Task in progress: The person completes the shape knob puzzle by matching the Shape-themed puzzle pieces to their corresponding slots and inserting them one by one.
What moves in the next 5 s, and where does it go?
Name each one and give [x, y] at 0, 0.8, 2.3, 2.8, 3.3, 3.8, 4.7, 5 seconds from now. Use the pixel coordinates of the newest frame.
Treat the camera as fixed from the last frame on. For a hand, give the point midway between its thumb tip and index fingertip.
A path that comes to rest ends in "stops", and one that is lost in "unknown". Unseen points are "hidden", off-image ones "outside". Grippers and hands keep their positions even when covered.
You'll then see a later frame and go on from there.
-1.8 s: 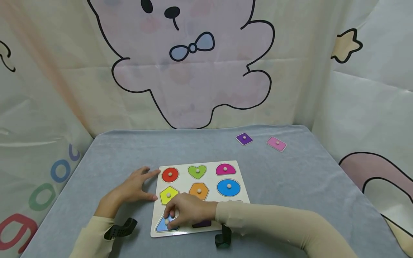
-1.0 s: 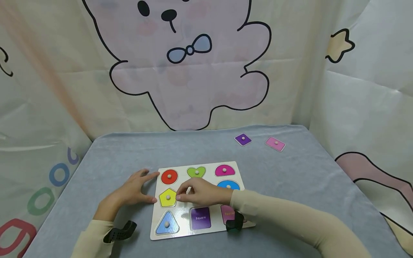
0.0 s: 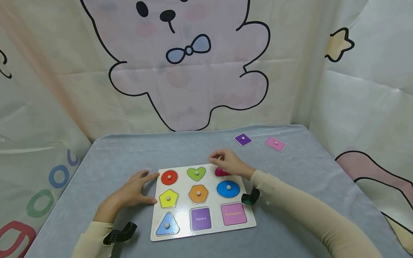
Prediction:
purple square puzzle piece: [243, 140] [243, 140] [242, 139] [244, 140] [241, 141] [237, 141] [230, 147] [227, 153]
right hand: [212, 161] [230, 150] [246, 138] [248, 140] [245, 141] [241, 141] [234, 148] [230, 154]

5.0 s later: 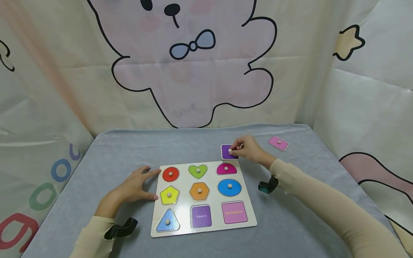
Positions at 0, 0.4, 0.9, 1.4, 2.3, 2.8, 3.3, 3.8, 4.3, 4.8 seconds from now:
purple square puzzle piece: [229, 152] [224, 158] [219, 168] [214, 177] [205, 196] [202, 204] [201, 211] [201, 215] stops
right hand: [233, 153] [227, 159] [221, 169] [217, 178] [207, 198] [205, 206] [203, 213] [203, 216] [203, 218] [204, 207]

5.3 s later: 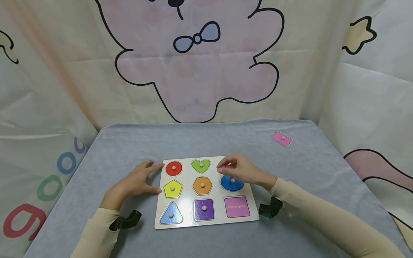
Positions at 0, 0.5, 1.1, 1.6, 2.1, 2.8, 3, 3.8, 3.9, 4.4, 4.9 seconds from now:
pink rectangle puzzle piece: [282, 139] [282, 139] [282, 139] [282, 139] [282, 139] [282, 139] [282, 139] [276, 137] [275, 137] [268, 140] [261, 144]
right hand: [221, 171] [240, 155] [264, 138] [282, 132] [288, 135] [287, 139] [287, 139] [280, 136] [279, 137] [272, 140] [265, 144]

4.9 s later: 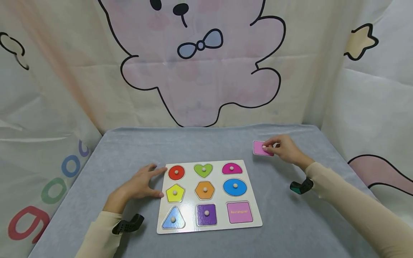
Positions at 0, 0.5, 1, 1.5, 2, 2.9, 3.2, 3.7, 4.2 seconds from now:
pink rectangle puzzle piece: [263, 148] [256, 158] [250, 172] [245, 179] [241, 191] [239, 211] stops
right hand: [267, 148] [260, 159] [253, 173] [248, 179] [244, 193] [242, 214] stops

